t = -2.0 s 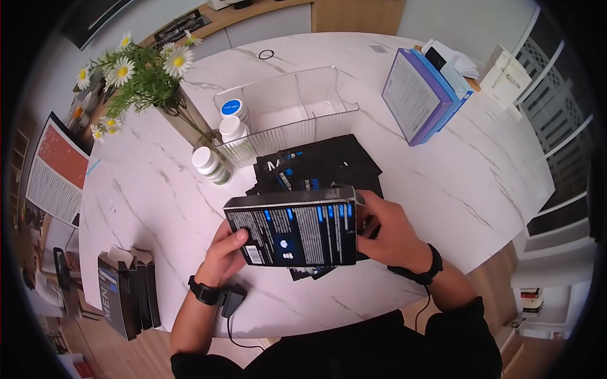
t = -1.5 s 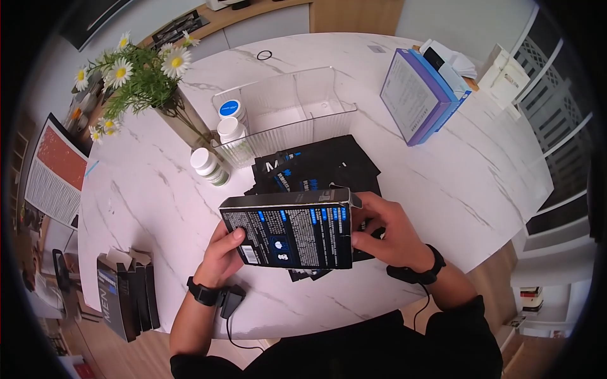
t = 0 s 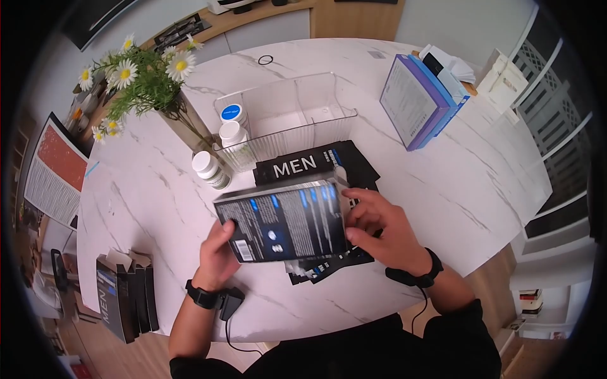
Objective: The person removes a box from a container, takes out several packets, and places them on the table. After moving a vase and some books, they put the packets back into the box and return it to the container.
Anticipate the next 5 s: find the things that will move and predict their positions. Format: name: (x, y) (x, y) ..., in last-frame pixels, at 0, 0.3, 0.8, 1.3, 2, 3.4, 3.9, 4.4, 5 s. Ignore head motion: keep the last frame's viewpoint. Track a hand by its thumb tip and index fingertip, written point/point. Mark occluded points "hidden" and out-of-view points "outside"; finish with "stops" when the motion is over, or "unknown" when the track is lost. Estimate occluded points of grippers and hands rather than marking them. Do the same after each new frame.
black face mask box: (283, 221) (296, 235) (214, 180) (254, 197) (246, 207) (208, 176) (262, 200) (307, 236) (230, 189)
black MEN mask packet: hidden hidden (366, 177) (332, 240) stops
black MEN mask packet: hidden hidden hidden hidden (343, 186) hidden (342, 208) hidden hidden
black MEN mask packet: hidden hidden hidden hidden hidden (344, 183) (320, 175) stops
left hand: (228, 222)/(251, 202) (241, 236)/(261, 212) (171, 201)/(188, 182) (196, 205)/(218, 191) (187, 207)/(211, 191) (173, 201)/(191, 184) (202, 203)/(226, 188) (246, 239)/(268, 217) (187, 201)/(208, 184)
right hand: (347, 236)/(347, 195) (343, 232)/(349, 188) (398, 176)/(393, 165) (369, 209)/(369, 178) (386, 185)/(383, 186) (383, 183)/(375, 180) (368, 211)/(375, 173) (348, 230)/(360, 173) (390, 187)/(385, 172)

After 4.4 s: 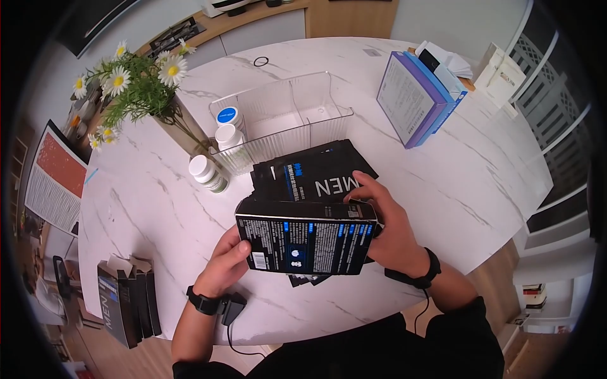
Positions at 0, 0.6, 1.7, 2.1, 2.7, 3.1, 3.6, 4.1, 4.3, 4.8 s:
black face mask box: (305, 238) (227, 193) (257, 210) (292, 224) (116, 295) (103, 303) (107, 304) (104, 309) stops
black MEN mask packet: hidden (346, 187) (316, 230) stops
left hand: (244, 243)/(266, 220) (185, 206)/(205, 189) (200, 210)/(225, 194) (238, 229)/(257, 209) (87, 335)/(64, 308) (91, 333)/(83, 321) (100, 331)/(92, 318) (124, 353)/(116, 315) (194, 211)/(214, 228) (229, 206)/(244, 212)
right hand: (347, 231)/(357, 173) (388, 186)/(383, 172) (356, 231)/(362, 182) (362, 231)/(359, 181) (363, 225)/(356, 202) (352, 234)/(345, 220) (349, 234)/(344, 223) (349, 249)/(350, 241) (350, 246)/(349, 240) (343, 246)/(342, 238)

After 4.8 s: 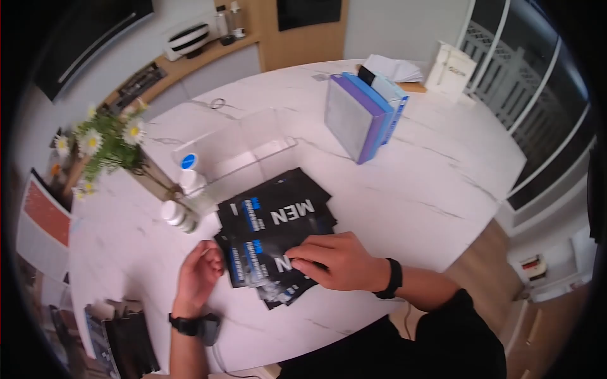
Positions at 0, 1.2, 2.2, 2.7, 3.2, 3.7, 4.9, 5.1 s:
purple box: (353, 119) (353, 119) (344, 121) (333, 126) (368, 106) (294, 293) (140, 207) (140, 207)
left hand: (199, 242)/(213, 246) (212, 249)/(222, 248) (213, 249)/(222, 249) (212, 248)/(221, 250) (207, 248)/(218, 248) (269, 321)/(262, 283) (154, 230)/(146, 217) (160, 234)/(149, 217)
right hand: (297, 263)/(295, 256) (305, 176)/(299, 161) (352, 133)/(352, 109) (338, 135)/(329, 113) (415, 106)/(426, 80) (337, 249)/(323, 225) (349, 229)/(347, 216) (348, 229)/(347, 218)

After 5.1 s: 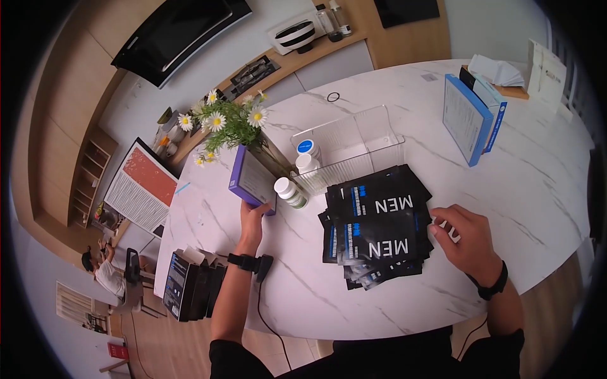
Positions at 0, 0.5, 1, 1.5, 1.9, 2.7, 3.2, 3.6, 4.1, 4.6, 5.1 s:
black face mask box: (179, 283) (179, 283) (179, 283) (179, 283) (181, 285) (159, 277) (305, 250) (323, 234) (320, 227) stops
black MEN mask packet: (376, 239) (376, 239) (376, 239) (376, 239) (376, 239) (376, 239) (376, 239) (376, 239) (387, 229) (412, 219) (405, 224)
left hand: (268, 205)/(261, 189) (262, 225)/(249, 200) (246, 283)/(220, 255) (146, 305)/(129, 296) (170, 302)/(159, 292) (145, 296)/(132, 290) (255, 235)/(258, 216) (292, 214)/(311, 214) (284, 212)/(306, 209) stops
right hand: (436, 228)/(437, 216) (434, 228)/(434, 216) (430, 230)/(429, 218) (429, 233)/(426, 222) (429, 229)/(426, 219) (428, 232)/(428, 219) (423, 240)/(424, 222) (416, 237)/(421, 202) (401, 235)/(401, 215) (447, 183)/(443, 176) (432, 192)/(427, 186)

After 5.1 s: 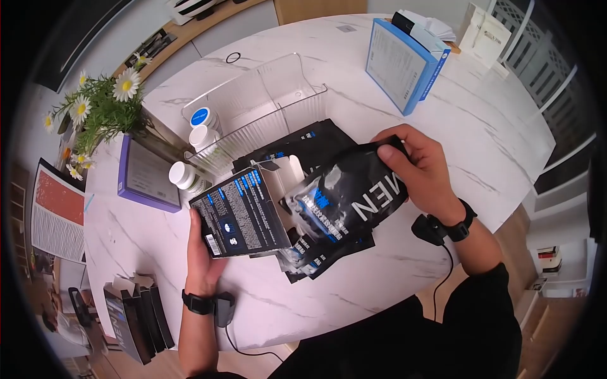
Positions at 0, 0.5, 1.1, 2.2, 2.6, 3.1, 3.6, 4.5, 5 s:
black face mask box: (241, 212) (267, 224) (242, 228) (253, 220) (252, 220) (209, 209) (235, 214) (245, 217) (240, 233)
black MEN mask packet: hidden hidden hidden hidden hidden (319, 184) (325, 182) (345, 206) (299, 241)
black MEN mask packet: (304, 164) (304, 164) (330, 176) (350, 180) (338, 197) hidden hidden hidden hidden
black MEN mask packet: (346, 194) (338, 200) (267, 229) hidden hidden hidden hidden hidden hidden
left hand: (191, 210)/(218, 197) (211, 222)/(235, 207) (199, 217)/(225, 207) (204, 223)/(224, 207) (198, 227)/(221, 209) (174, 219)/(207, 199) (189, 218)/(215, 202) (198, 220)/(221, 205) (187, 232)/(212, 215)
right hand: (381, 149)/(372, 141) (363, 192)/(351, 170) (353, 191)/(345, 159) (371, 190)/(361, 124) (360, 208)/(356, 156) (362, 180)/(356, 149) (355, 197)/(350, 149) (380, 169)/(373, 166) (367, 214)/(359, 154)

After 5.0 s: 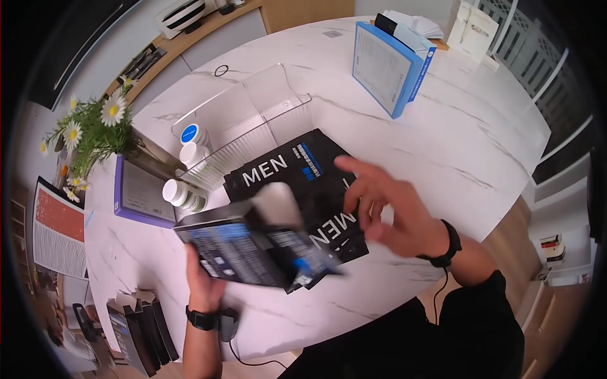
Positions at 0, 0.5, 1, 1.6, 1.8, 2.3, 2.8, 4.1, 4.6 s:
black face mask box: (235, 246) (207, 245) (220, 227) (247, 235) (252, 231) (194, 245) (228, 228) (250, 250) (200, 240)
black MEN mask packet: (275, 172) (275, 172) (275, 172) (275, 172) (275, 172) (291, 174) (322, 183) (349, 227) (215, 242)
black MEN mask packet: (327, 231) (314, 232) (345, 197) (344, 206) (334, 205) hidden hidden hidden hidden
left hand: (182, 248)/(206, 230) (183, 243)/(204, 226) (177, 235)/(201, 218) (202, 240)/(216, 222) (206, 243)/(220, 223) (173, 247)/(195, 225) (182, 234)/(209, 217) (202, 240)/(224, 226) (178, 242)/(194, 223)
right hand: (354, 225)/(343, 165) (340, 224)/(328, 184) (376, 173)/(374, 154) (373, 183)/(362, 169) (360, 192)/(352, 178) (350, 201)/(340, 173) (359, 193)/(355, 159) (375, 198)/(363, 191) (375, 196)/(358, 140)

